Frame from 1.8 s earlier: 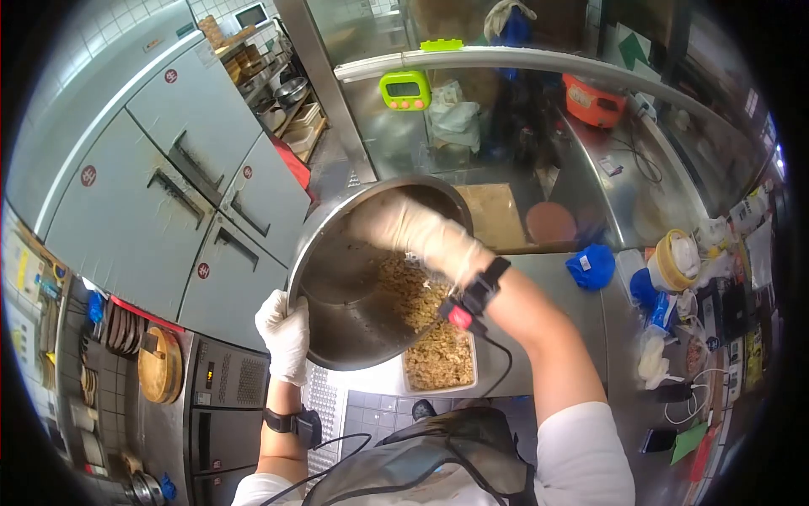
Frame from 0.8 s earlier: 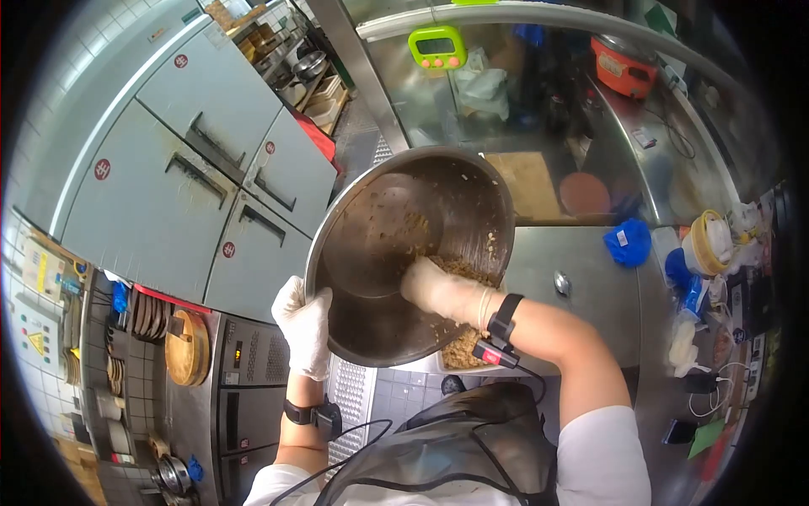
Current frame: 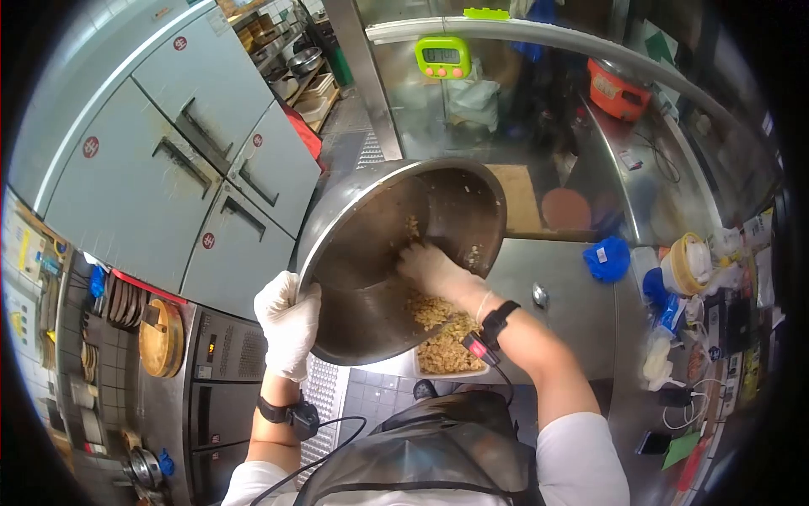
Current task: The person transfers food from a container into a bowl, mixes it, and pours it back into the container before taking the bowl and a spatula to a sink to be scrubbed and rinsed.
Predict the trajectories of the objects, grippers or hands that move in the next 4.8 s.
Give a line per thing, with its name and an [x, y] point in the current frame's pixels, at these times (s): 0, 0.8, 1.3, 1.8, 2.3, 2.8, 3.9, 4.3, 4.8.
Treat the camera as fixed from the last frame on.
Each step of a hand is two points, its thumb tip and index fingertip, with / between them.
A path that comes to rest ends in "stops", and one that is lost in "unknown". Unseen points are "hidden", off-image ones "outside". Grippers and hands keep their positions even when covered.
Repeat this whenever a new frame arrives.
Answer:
large steel mixing bowl: [398, 259] [408, 249] [430, 236] [434, 230] [419, 235] [412, 231] [409, 237] [410, 241] [403, 247]
left hand: [312, 285]/[304, 305] [327, 294]/[321, 314] [349, 297]/[347, 310] [350, 301]/[350, 317] [326, 287]/[324, 311] [318, 292]/[322, 307] [324, 294]/[325, 313] [323, 299]/[325, 320] [319, 312]/[323, 332]
right hand: [404, 261]/[400, 256] [418, 235]/[415, 244] [428, 272]/[431, 273] [464, 229]/[462, 225] [422, 230]/[423, 219] [415, 236]/[414, 232] [416, 254]/[418, 247] [414, 260]/[411, 254] [458, 248]/[456, 256]

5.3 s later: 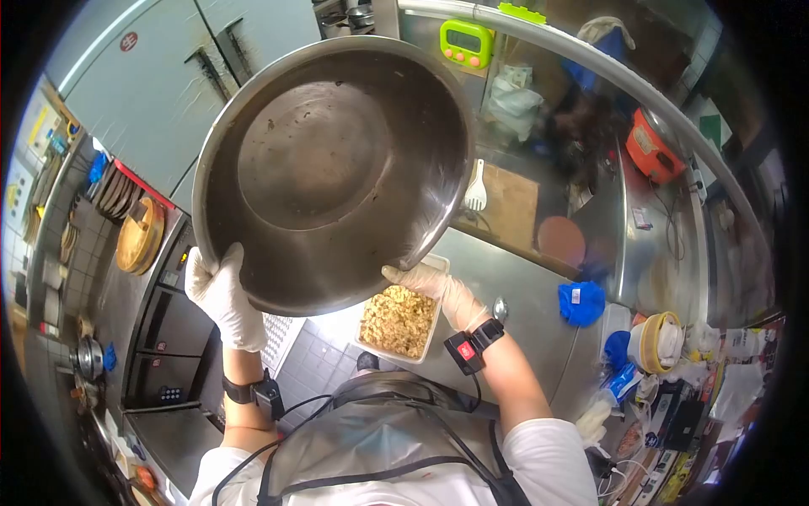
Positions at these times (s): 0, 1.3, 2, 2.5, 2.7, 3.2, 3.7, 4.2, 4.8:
large steel mixing bowl: [332, 175] [239, 281] [180, 371] [176, 444] [173, 461] [199, 499] outside [144, 400] [194, 154]
white plastic spatula: hidden hidden hidden [164, 492] [164, 492] [164, 492] [169, 483] [143, 331] [229, 165]
left hand: [235, 247]/[224, 267] [194, 344]/[185, 341] [169, 405]/[169, 406] [187, 477]/[186, 483] [187, 493]/[186, 499] outside outside [145, 424]/[142, 426] [173, 170]/[168, 172]
right hand: [386, 267]/[376, 259] [340, 279]/[356, 264] [405, 268]/[408, 258] [370, 254]/[376, 243] [288, 262]/[292, 260] [143, 467]/[142, 465] [169, 479]/[168, 475] [152, 324]/[156, 319] [235, 175]/[243, 175]

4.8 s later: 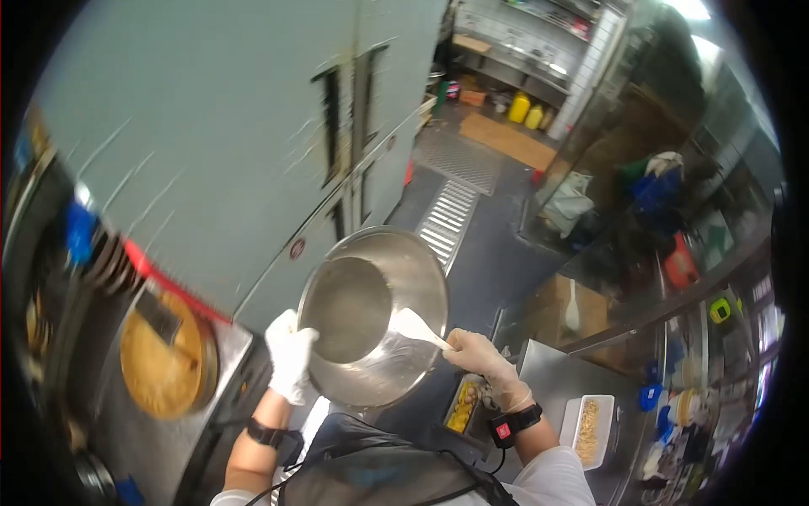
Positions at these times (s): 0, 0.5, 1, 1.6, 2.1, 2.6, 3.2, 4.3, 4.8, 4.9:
large steel mixing bowl: [373, 316] [489, 192] [493, 116] [512, 85] [510, 69] [518, 59] [506, 53] [507, 65] [500, 68] [499, 71]
white plastic spatula: [420, 330] [487, 227] [495, 146] [524, 108] [503, 87] [510, 79] [504, 60] [504, 70] [496, 72] [493, 75]
small steel bowl with green cloth: hidden hidden hidden [442, 32] [442, 32] [442, 32] [442, 32] [440, 36] [467, 45] [472, 46]
left hand: [311, 335]/[301, 338] [452, 173]/[444, 165] [469, 102]/[465, 97] [497, 75]/[494, 71] [496, 61]/[496, 59] [507, 52]/[506, 49] [501, 43]/[499, 42] [444, 41]/[442, 41] [466, 43]/[464, 44] [469, 43]/[467, 44]
right hand: [446, 354]/[450, 350] [507, 233]/[509, 235] [514, 144]/[513, 146] [533, 103]/[535, 106] [516, 81]/[516, 83] [520, 72]/[520, 74] [520, 62]/[519, 65] [516, 63]/[515, 64] [510, 69]/[510, 70] [509, 71]/[509, 74]

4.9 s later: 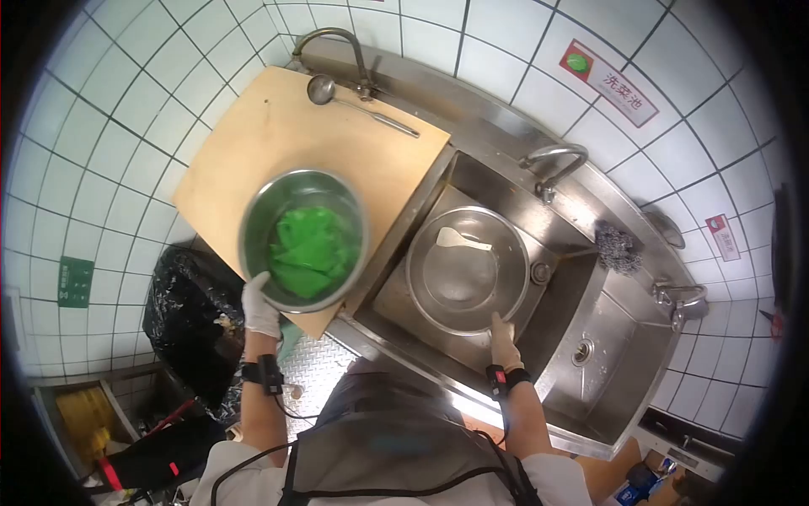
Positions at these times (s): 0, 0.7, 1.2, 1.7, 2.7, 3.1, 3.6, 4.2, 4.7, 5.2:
white plastic spatula: [460, 240] [466, 250] [466, 250] [466, 250] [466, 250] [466, 250] [456, 252] [440, 253] [436, 258] [432, 264]
small steel bowl with green cloth: [303, 239] [387, 228] [395, 226] [363, 212] [320, 191] stops
steel wool scourer: [618, 247] [618, 247] [618, 247] [618, 247] [614, 239] [551, 250] [487, 260] [463, 259] [476, 264] [446, 265]
left hand: [265, 274]/[266, 264] [337, 226]/[338, 217] [349, 213]/[354, 204] [311, 211]/[317, 201] [403, 244]/[403, 242] [482, 250]/[481, 260] [449, 268]/[441, 271] [439, 268]/[439, 277] [432, 267]/[427, 285] [434, 263]/[431, 281]
right hand: [490, 317]/[492, 316] [450, 248]/[438, 243] [453, 251]/[438, 248] [446, 244]/[437, 247] [612, 247]/[633, 244] [542, 263]/[552, 245] [482, 277]/[487, 251] [464, 257]/[464, 232] [463, 270]/[480, 255] [445, 267]/[441, 251]

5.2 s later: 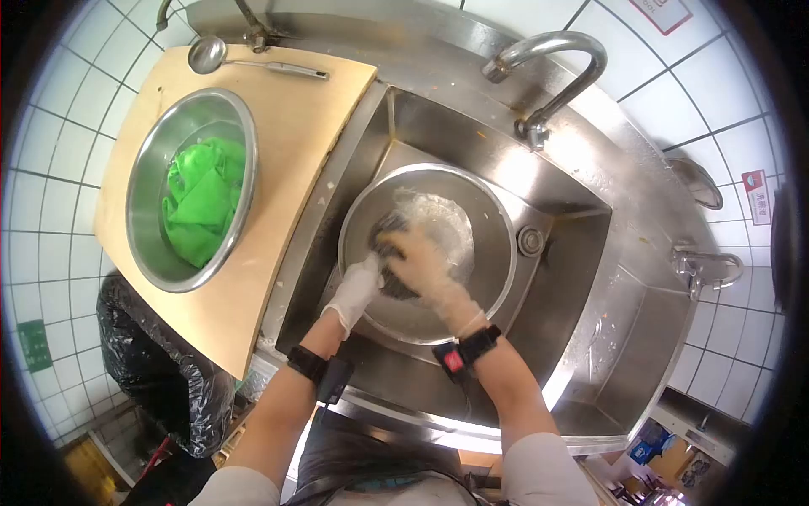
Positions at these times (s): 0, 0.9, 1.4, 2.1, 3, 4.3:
white plastic spatula: [375, 257] [385, 231] [377, 247] [387, 239] [384, 228] [179, 250]
steel wool scourer: [397, 254] [399, 261] [414, 276] [445, 240] [437, 243] [433, 232]
left hand: [377, 255]/[378, 281] [370, 252]/[372, 282] [360, 271]/[358, 286] [368, 261]/[368, 273] [353, 262]/[355, 267] [288, 317]/[285, 301]
right hand: [393, 260]/[384, 237] [403, 267]/[392, 251] [418, 289]/[413, 274] [436, 241]/[439, 224] [438, 248]/[438, 222] [416, 263]/[428, 224]

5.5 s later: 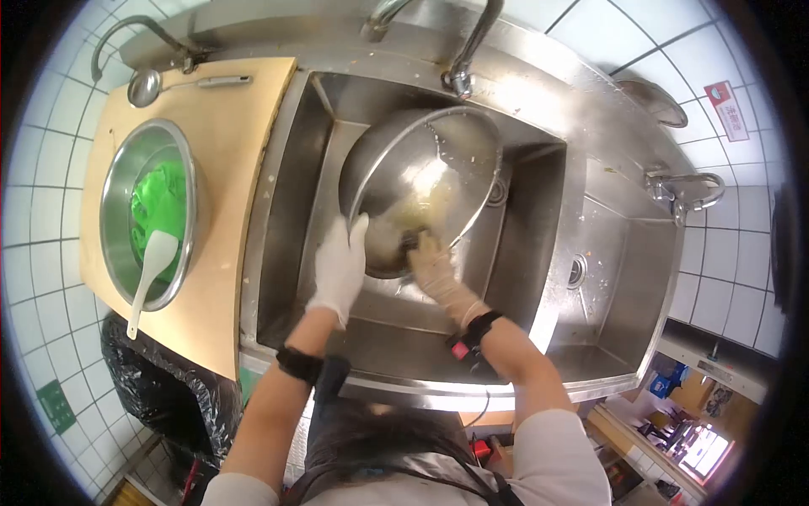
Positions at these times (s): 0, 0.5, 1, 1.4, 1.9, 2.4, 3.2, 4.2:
large steel mixing bowl: [421, 192] [390, 233] [387, 227] [395, 230] [391, 228] [397, 228] [401, 260] [379, 238]
steel wool scourer: [412, 244] [410, 246] [409, 275] [352, 297] [356, 301] [354, 297] [349, 233] [400, 173]
left hand: [364, 221]/[352, 226] [323, 236]/[321, 249] [316, 214]/[311, 241] [328, 256]/[324, 256] [327, 269]/[323, 257] [333, 267]/[330, 266] [320, 274]/[327, 262] [314, 264]/[319, 261]
right hand: [410, 262]/[416, 253] [423, 272]/[417, 251] [410, 295]/[413, 284] [364, 313]/[353, 292] [376, 323]/[362, 301] [356, 331]/[343, 293] [345, 270]/[333, 248] [372, 222]/[396, 158]

